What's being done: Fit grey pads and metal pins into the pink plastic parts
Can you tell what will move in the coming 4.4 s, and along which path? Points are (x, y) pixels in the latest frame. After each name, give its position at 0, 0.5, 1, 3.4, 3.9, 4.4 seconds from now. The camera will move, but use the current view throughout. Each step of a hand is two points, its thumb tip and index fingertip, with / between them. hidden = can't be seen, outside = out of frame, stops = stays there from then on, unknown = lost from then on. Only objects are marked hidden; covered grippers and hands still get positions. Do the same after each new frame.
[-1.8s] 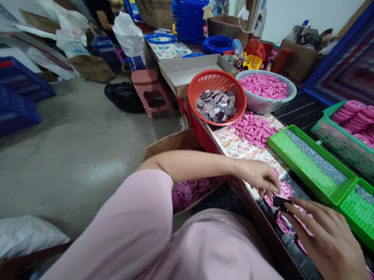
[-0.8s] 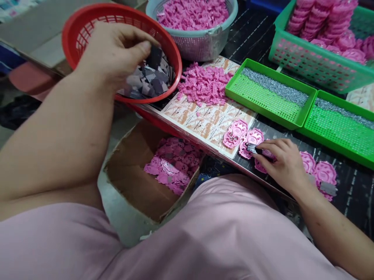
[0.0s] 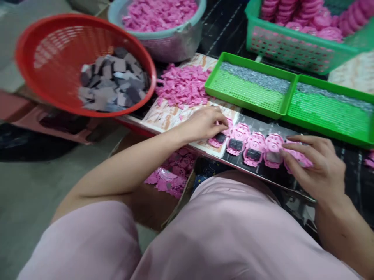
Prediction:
pink plastic shell with grey pad: (304, 158) (304, 158) (320, 149) (320, 147) stops
left hand: (225, 128)/(226, 128) (308, 172)/(306, 161) (314, 166)/(320, 156) (318, 154)/(312, 154) (315, 154)/(312, 154) (320, 156)/(313, 154)
right hand: (282, 155)/(282, 149) outside outside outside unknown

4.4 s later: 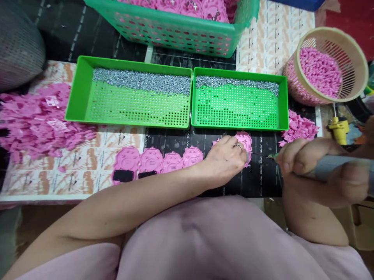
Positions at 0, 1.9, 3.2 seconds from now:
grey electric screwdriver: (336, 168) (371, 98) (330, 171)
left hand: (244, 158)/(240, 156) (235, 155)/(240, 153) (241, 154)/(241, 154)
right hand: (348, 169)/(361, 159) (358, 89)/outside (353, 188)/outside

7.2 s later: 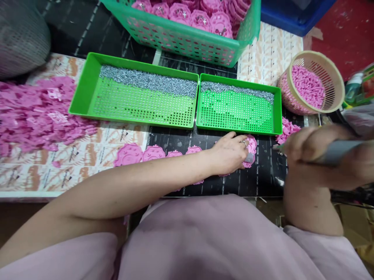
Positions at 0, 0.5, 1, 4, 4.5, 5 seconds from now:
grey electric screwdriver: (334, 152) (333, 107) (334, 144) hidden (307, 161) (314, 170)
pink plastic shell with grey pad: (250, 152) (250, 149) (250, 149) (255, 161) stops
pink plastic shell with grey pad: hidden hidden (220, 151) (220, 151) (224, 160) (227, 159)
left hand: (245, 165)/(243, 153) (244, 164)/(243, 152) (245, 167)/(251, 156) (218, 143)/(219, 143) (230, 144)/(226, 144) (235, 153)/(229, 151)
right hand: (344, 142)/(316, 143) (315, 90)/(311, 94) (371, 128)/(319, 150) unknown

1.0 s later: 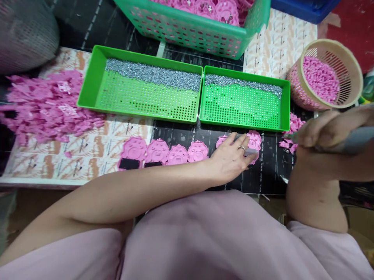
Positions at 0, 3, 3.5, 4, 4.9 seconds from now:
grey electric screwdriver: (348, 140) hidden (317, 157) (325, 167) (313, 168)
pink plastic shell with grey pad: (254, 145) (259, 157) stops
pink plastic shell with grey pad: (222, 143) (222, 143) (226, 155) (229, 155) (230, 148)
left hand: (247, 164)/(254, 153) (220, 139)/(221, 138) (233, 140)/(229, 139) (238, 149)/(232, 147) (231, 156)/(228, 151)

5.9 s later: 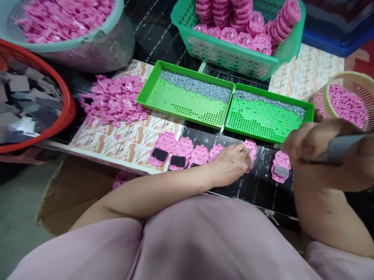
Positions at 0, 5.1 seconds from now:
pink plastic shell with grey pad: (250, 155) (263, 157)
left hand: (244, 163)/(243, 163) (255, 165)/(265, 162)

